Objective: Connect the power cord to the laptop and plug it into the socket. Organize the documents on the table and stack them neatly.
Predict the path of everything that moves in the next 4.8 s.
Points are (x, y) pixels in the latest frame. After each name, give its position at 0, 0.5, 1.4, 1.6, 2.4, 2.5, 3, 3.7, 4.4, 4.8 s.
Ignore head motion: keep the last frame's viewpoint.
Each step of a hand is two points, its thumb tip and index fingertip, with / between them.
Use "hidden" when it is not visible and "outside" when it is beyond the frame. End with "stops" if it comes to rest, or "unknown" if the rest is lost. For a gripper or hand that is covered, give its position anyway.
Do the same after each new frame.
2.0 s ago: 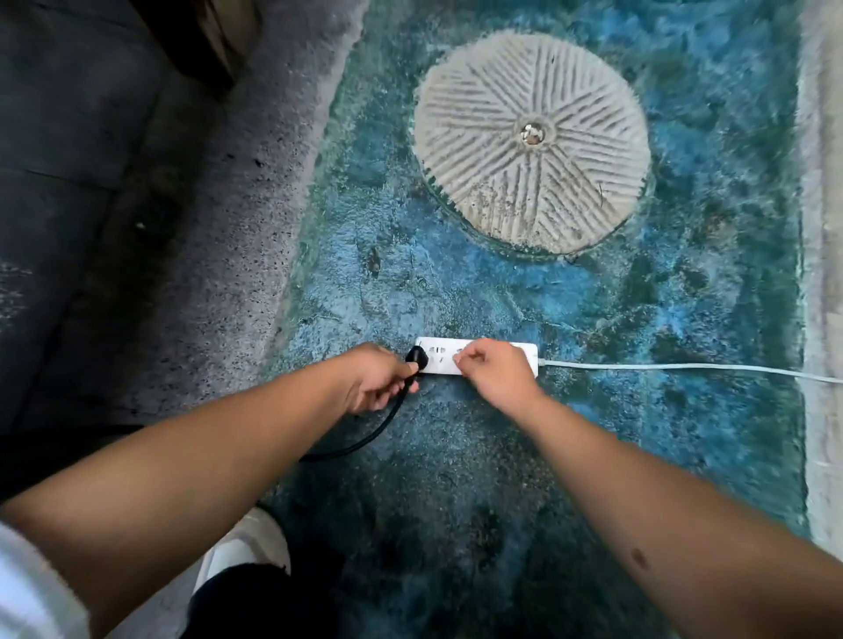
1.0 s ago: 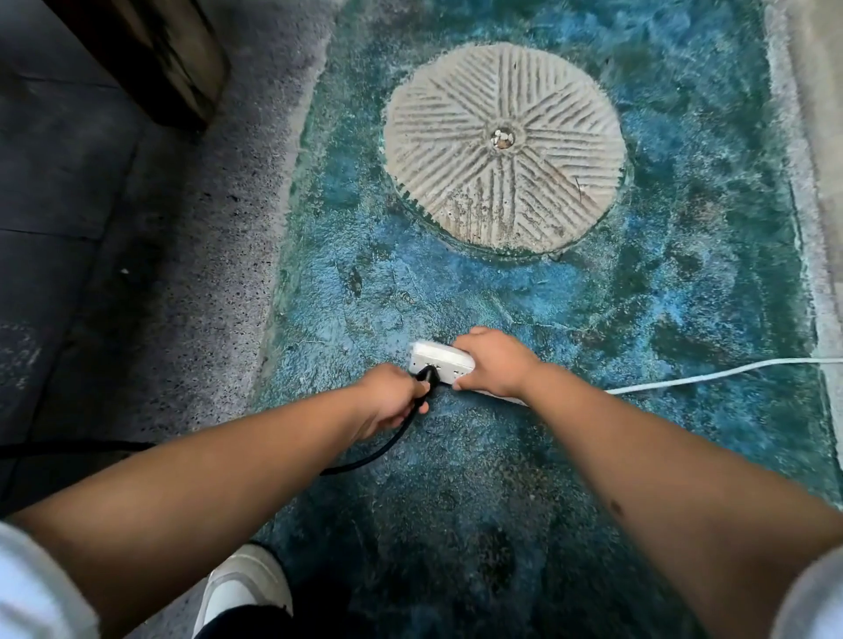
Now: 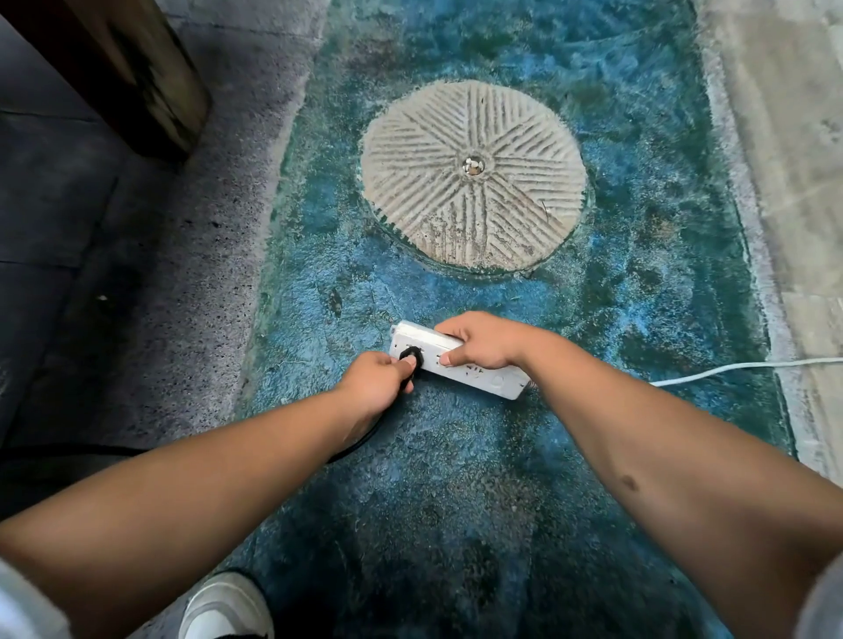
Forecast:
white power strip: (460, 362) (454, 392) (447, 384) (447, 377) (447, 377) (447, 377) (447, 377) hidden hidden hidden
black power cord with plug: (411, 358) (406, 390) (401, 386) (401, 386) (401, 386) (401, 386) (401, 386) hidden hidden hidden
left hand: (414, 357)/(413, 384) (419, 385)/(379, 396) (447, 347)/(423, 308) (456, 333)/(436, 279) (506, 360)/(456, 256) (581, 335)/(484, 183) unknown
right hand: (441, 363)/(438, 359) (434, 392)/(431, 386) (438, 375)/(464, 339) (436, 372)/(460, 324) (528, 361)/(577, 285) (589, 327)/(641, 230) unknown

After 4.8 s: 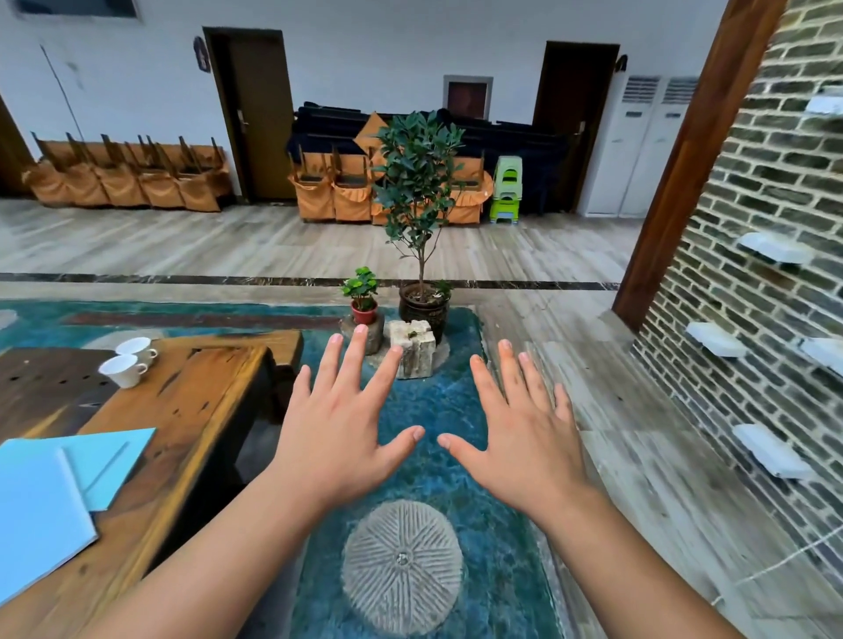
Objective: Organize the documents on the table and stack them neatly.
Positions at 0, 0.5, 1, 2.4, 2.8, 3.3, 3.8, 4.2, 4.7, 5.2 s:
light blue booklet: (36, 516) (36, 516) (36, 516) (36, 516) (36, 516) (36, 516) (36, 516) (36, 516) outside outside
left hand: (421, 424)/(395, 345) (395, 364)/(377, 313) (438, 290)/(419, 262) (127, 420)/(57, 421) (97, 421)/(27, 436) (78, 457)/(14, 471) (85, 470)/(37, 479) (79, 489)/(38, 483) (73, 496)/(36, 494) outside
right hand: (443, 431)/(479, 349) (414, 367)/(443, 316) (451, 291)/(461, 262) (145, 412)/(111, 386) (115, 408)/(77, 393) (95, 442)/(58, 430) (92, 466)/(68, 459) (91, 469)/(66, 464) (103, 458)/(74, 458) (59, 449)/(68, 446)

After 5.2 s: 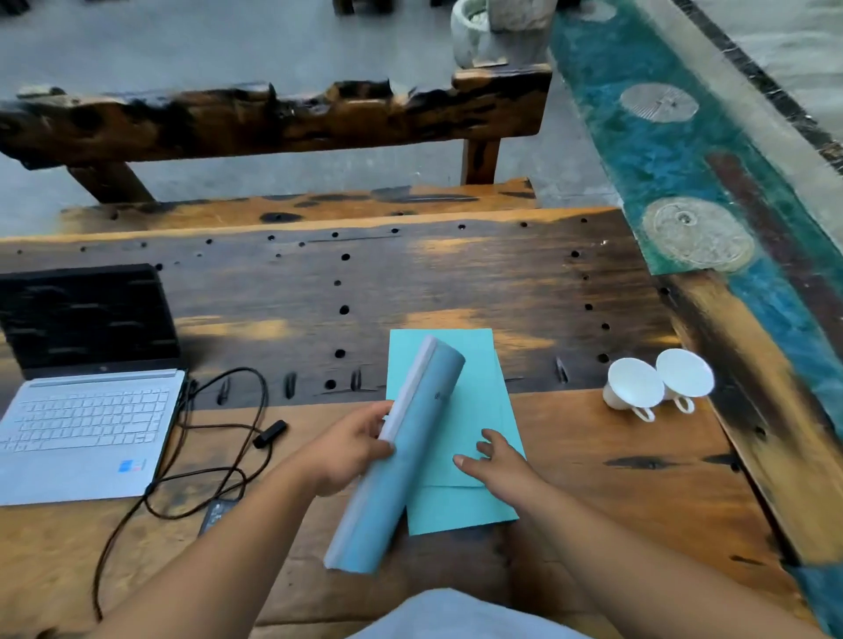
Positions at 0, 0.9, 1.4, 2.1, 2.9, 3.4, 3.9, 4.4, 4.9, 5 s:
light blue booklet: (398, 451) (381, 494) (347, 465) (352, 454) (350, 444) (301, 460) stops
teal green booklet: (468, 402) (468, 402) (468, 402) (451, 406) (448, 401) (440, 373) (408, 434) (418, 435) (402, 421) (393, 430)
left hand: (390, 455)/(416, 417) (333, 534)/(333, 499) (309, 507)/(309, 484) (315, 515)/(299, 497) (323, 515)/(301, 500) (361, 461)/(330, 434) (398, 447)/(402, 414) (359, 446)/(369, 416) (422, 380)/(436, 318) (430, 392)/(458, 343)
right hand: (452, 457)/(478, 430) (441, 504)/(441, 470) (458, 476)/(475, 460) (475, 446)/(489, 442) (464, 447)/(466, 443) (465, 409)/(453, 387) (392, 497)/(406, 446) (463, 474)/(457, 445) (454, 426)/(443, 396) (447, 429)/(430, 404)

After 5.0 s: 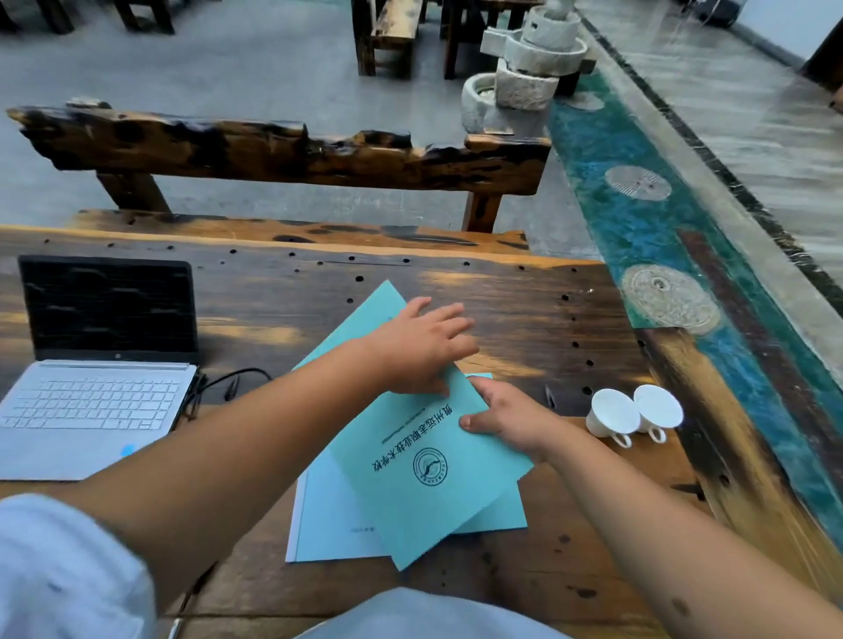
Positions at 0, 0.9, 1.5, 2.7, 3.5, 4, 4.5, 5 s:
teal green booklet: (408, 422) (364, 434) (342, 437) (370, 428) (370, 428) (370, 428) (370, 428) hidden
teal green booklet: (501, 511) (501, 511) (501, 511) (469, 415) (463, 392) (468, 418) (382, 462) (335, 443)
left hand: (446, 388)/(472, 349) (319, 436)/(324, 436) (301, 464)/(303, 452) (459, 504)/(454, 456) (457, 441)/(460, 434) (411, 444)/(422, 426) (342, 474)/(338, 466) (294, 484)/(301, 469)
right hand: (458, 422)/(445, 398) (417, 444)/(413, 440) (400, 460)/(402, 466) (502, 484)/(512, 479) (462, 466)/(455, 454) (486, 465)/(478, 455) (432, 481)/(421, 472) (403, 481)/(399, 473)

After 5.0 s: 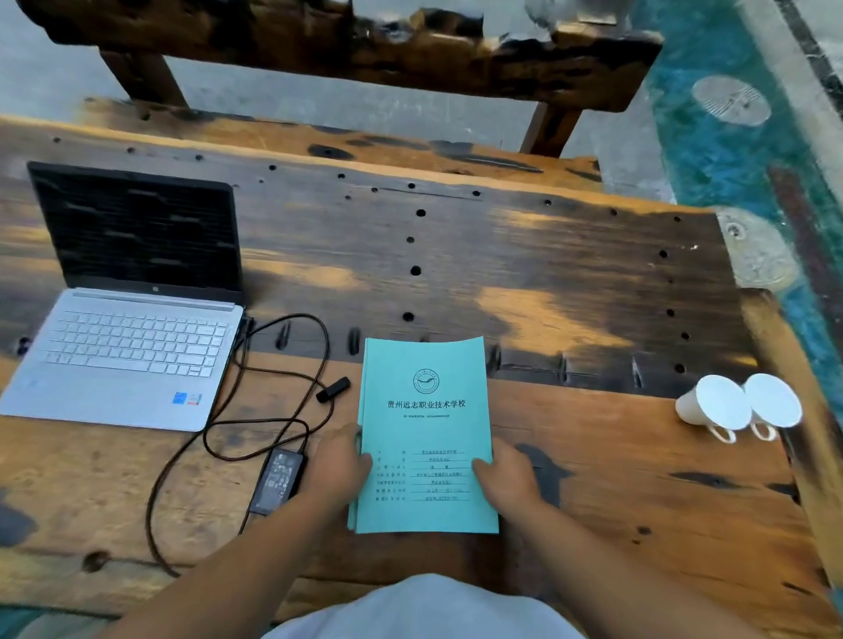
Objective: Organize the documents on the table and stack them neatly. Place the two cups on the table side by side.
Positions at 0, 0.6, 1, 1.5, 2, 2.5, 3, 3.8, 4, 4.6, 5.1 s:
teal green booklet: (425, 435) (437, 431) (465, 423) (445, 441) (437, 374) (411, 354) (404, 354) stops
left hand: (362, 453)/(366, 435) (401, 413)/(393, 397) (400, 443)/(395, 410) (386, 446)/(394, 408) (384, 384)/(375, 362) (364, 350)/(362, 351) (348, 359)/(349, 345) (395, 411)/(373, 349) (396, 457)/(370, 379) (458, 561)/(447, 451) outside/(668, 614)
right hand: (479, 461)/(472, 449) (473, 439)/(482, 432) (500, 448)/(493, 420) (483, 462)/(486, 431) (472, 401)/(472, 380) (442, 355)/(447, 348) (451, 372)/(452, 367) (451, 417)/(483, 352) (458, 472)/(498, 391) (503, 592)/(569, 501) outside

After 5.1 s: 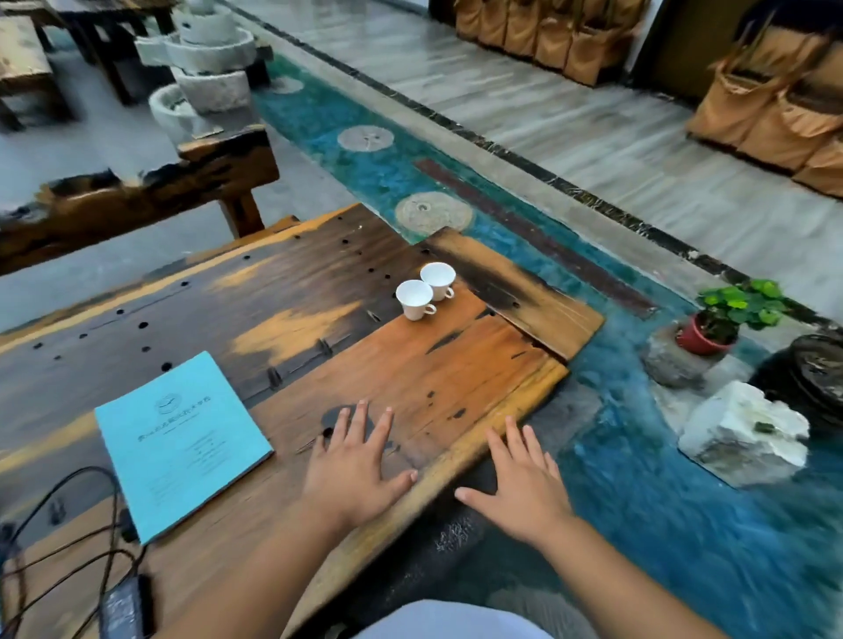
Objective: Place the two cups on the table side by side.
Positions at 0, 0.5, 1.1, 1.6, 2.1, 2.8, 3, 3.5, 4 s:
white cup: (415, 299) (415, 299) (415, 299) (415, 299) (415, 299) (414, 295) (413, 300) (433, 316) (483, 354)
white cup: (439, 279) (439, 279) (439, 279) (439, 279) (439, 279) (434, 277) (433, 281) (453, 295) (515, 336)
left hand: (415, 466)/(390, 401) (597, 499)/(571, 428) (663, 434)/(653, 381) (551, 342)/(524, 313) (478, 312)/(437, 302) (436, 292)/(395, 279) (435, 301)/(396, 284) (453, 316)/(419, 296) (505, 357)/(466, 331)
right hand: (456, 487)/(490, 421) (647, 528)/(681, 476) (700, 476)/(741, 453) (590, 357)/(603, 326) (510, 304)/(496, 276) (440, 285)/(423, 259) (440, 292)/(420, 266) (460, 304)/(442, 282) (526, 347)/(502, 320)

